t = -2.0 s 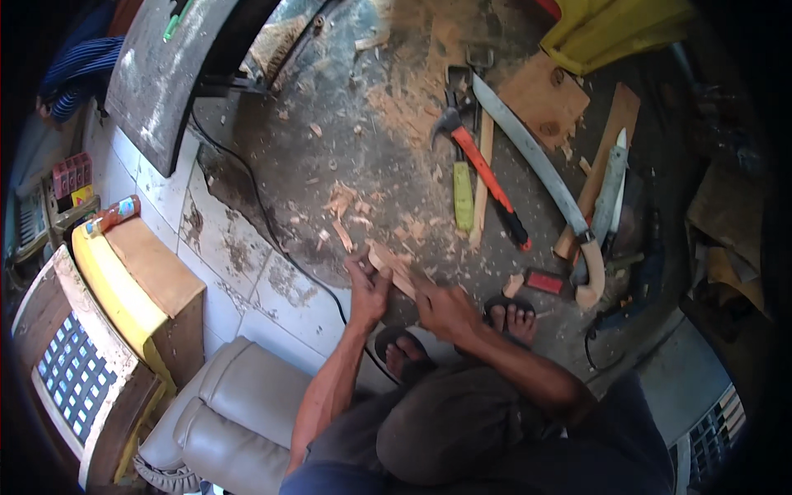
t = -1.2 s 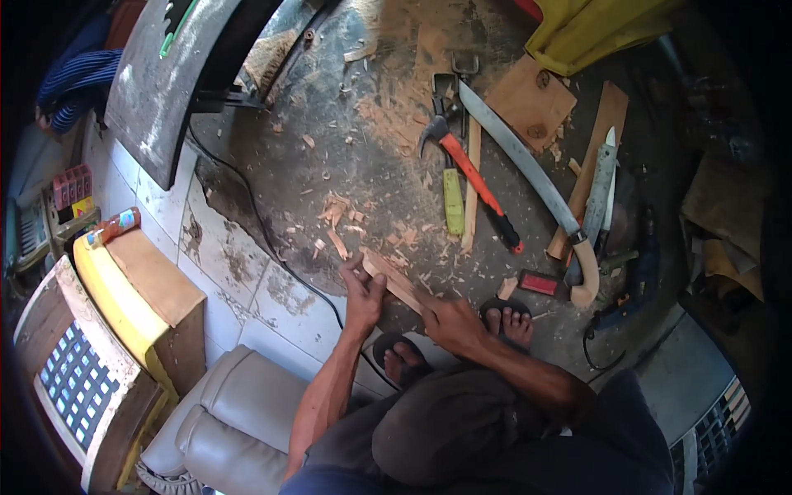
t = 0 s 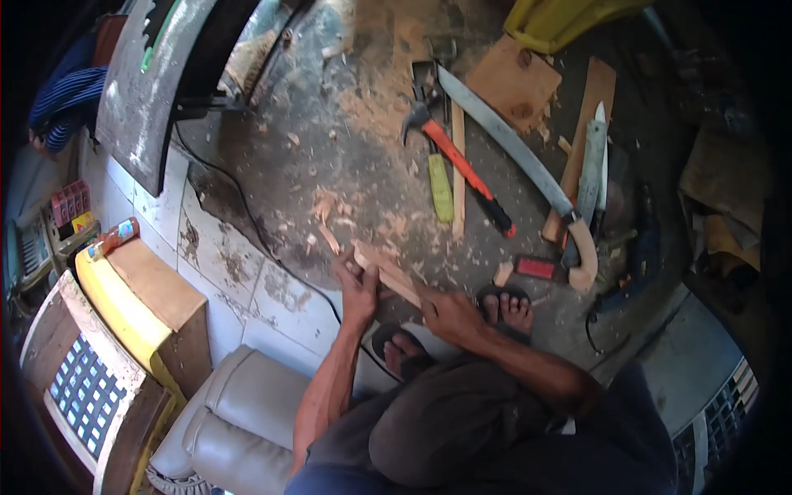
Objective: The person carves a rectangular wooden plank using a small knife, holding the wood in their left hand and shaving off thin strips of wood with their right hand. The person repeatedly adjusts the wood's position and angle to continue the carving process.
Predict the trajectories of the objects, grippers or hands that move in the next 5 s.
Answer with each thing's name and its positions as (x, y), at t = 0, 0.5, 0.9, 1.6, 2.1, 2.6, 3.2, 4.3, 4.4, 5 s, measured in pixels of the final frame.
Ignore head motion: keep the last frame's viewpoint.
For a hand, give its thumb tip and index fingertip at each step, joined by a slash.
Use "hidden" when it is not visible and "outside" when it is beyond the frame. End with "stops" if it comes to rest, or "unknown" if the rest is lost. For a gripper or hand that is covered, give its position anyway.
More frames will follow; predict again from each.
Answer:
light wooden plank: (390, 275) (373, 268) (358, 258) (360, 261) (362, 255) (362, 264) (330, 225) (335, 230) (333, 225) (330, 226)
small carving knife: (420, 285) (399, 273) (388, 270) (396, 273) (395, 264) (406, 279) (364, 235) (370, 243) (367, 233) (362, 235)
left hand: (372, 268)/(351, 251) (350, 249)/(327, 234) (377, 273)/(356, 261) (380, 272)/(359, 260) (381, 274)/(361, 260) (380, 273)/(360, 261) (344, 235)/(327, 224) (348, 238)/(329, 228) stops
right hand: (425, 303)/(418, 281) (406, 285)/(399, 270) (394, 285)/(388, 273) (400, 289)/(391, 270) (404, 294)/(400, 282) (410, 294)/(400, 276) (375, 255)/(366, 240) (378, 259)/(371, 245) (377, 255)/(369, 242) (371, 251)/(362, 237)

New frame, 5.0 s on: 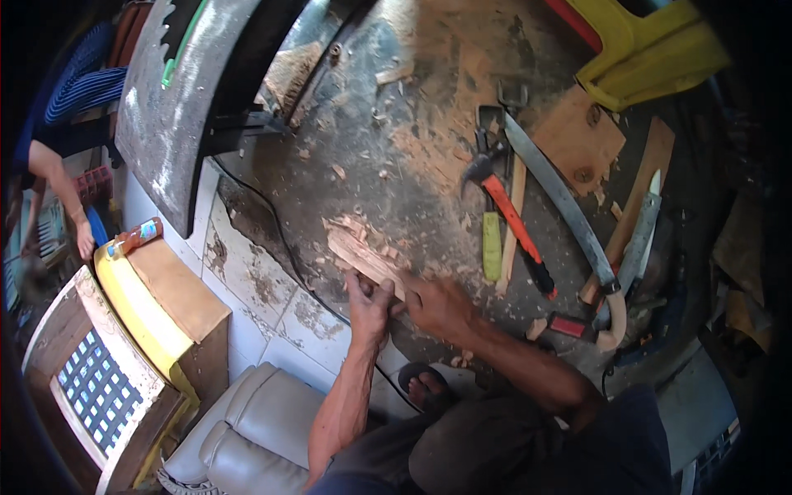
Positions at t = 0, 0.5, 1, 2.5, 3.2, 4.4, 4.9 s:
small carving knife: (403, 275) (392, 266) (388, 269) (356, 245) (360, 257) (360, 246) (376, 263)
left hand: (389, 279)/(369, 263) (387, 279)/(366, 261) (385, 281)/(371, 264) (392, 290)/(385, 273) (392, 293)/(385, 279) (393, 289)/(388, 274) (382, 282)/(380, 267)
right hand: (411, 293)/(402, 277) (397, 284)/(394, 272) (394, 284)/(385, 261) (372, 265)/(362, 246) (365, 263)/(359, 247) (376, 271)/(373, 262) (386, 279)/(379, 260)

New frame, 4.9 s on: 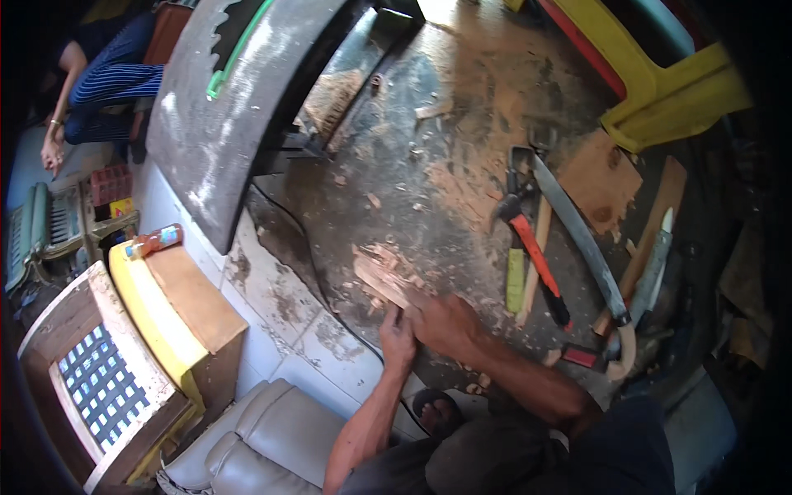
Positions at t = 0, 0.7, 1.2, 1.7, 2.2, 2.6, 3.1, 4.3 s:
light wooden plank: (387, 285) (393, 286) (400, 292) (400, 290) (401, 287) (404, 295) (401, 289) (405, 296)
small carving knife: (408, 293) (421, 298) (439, 311) (438, 310) (439, 304) (448, 318) (445, 314) (453, 316)
right hand: (418, 309)/(412, 290) (431, 313)/(428, 303) (445, 324)/(437, 305) (448, 330)/(440, 312) (450, 329)/(441, 310) (454, 333)/(446, 314) (456, 337)/(448, 316) (463, 338)/(455, 316)

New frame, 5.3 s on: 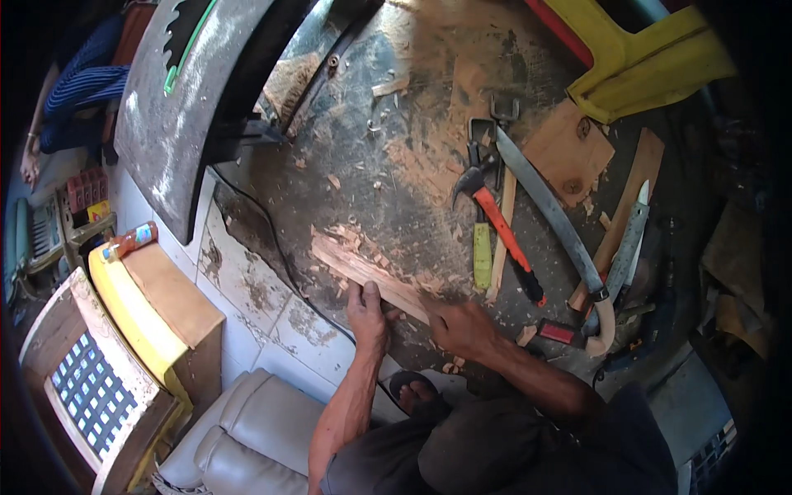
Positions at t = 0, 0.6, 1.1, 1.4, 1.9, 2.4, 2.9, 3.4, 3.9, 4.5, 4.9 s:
light wooden plank: (371, 276) (373, 278) (368, 273) (367, 272) (366, 272) (359, 267) (357, 264) (372, 274) stops
small carving knife: (423, 295) (427, 299) (416, 290) (414, 289) (405, 287) (395, 278) (386, 272) (421, 290) (431, 304) (427, 293) (434, 300)
left hand: (369, 277)/(365, 264) (370, 277)/(364, 262) (369, 276)/(368, 264) (369, 278)/(368, 266) (372, 279)/(369, 266) (371, 279)/(371, 269) (369, 278)/(374, 271) (374, 279)/(370, 267) (408, 300)/(387, 283) stops
right hand: (436, 314)/(424, 293) (438, 318)/(428, 294) (433, 313)/(421, 290) (423, 306)/(410, 285) (414, 303)/(404, 284) (408, 297)/(396, 276) (400, 293)/(389, 275) (435, 311)/(424, 292) (443, 319)/(433, 302) stops

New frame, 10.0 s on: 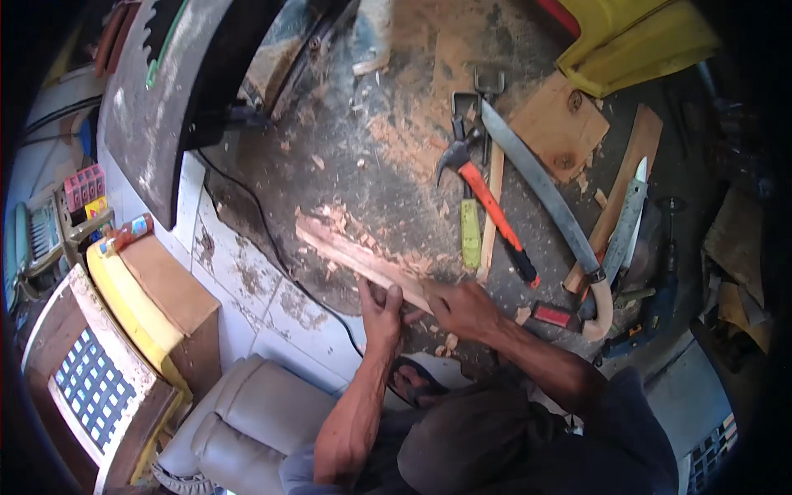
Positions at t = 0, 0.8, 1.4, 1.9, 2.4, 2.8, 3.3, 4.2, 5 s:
light wooden plank: (365, 261) (367, 256) (358, 244) (353, 244) (353, 251) (351, 244) (348, 241) (351, 245) (380, 263)
small carving knife: (421, 281) (421, 275) (396, 252) (394, 253) (390, 262) (385, 251) (378, 243) (378, 254) (447, 280)
right hand: (434, 295)/(424, 275) (427, 290)/(418, 270) (417, 280)/(405, 259) (410, 274)/(401, 256) (407, 280)/(399, 260) (401, 276)/(395, 258) (397, 271)/(387, 254) (389, 271)/(381, 253) (462, 298)/(458, 272)

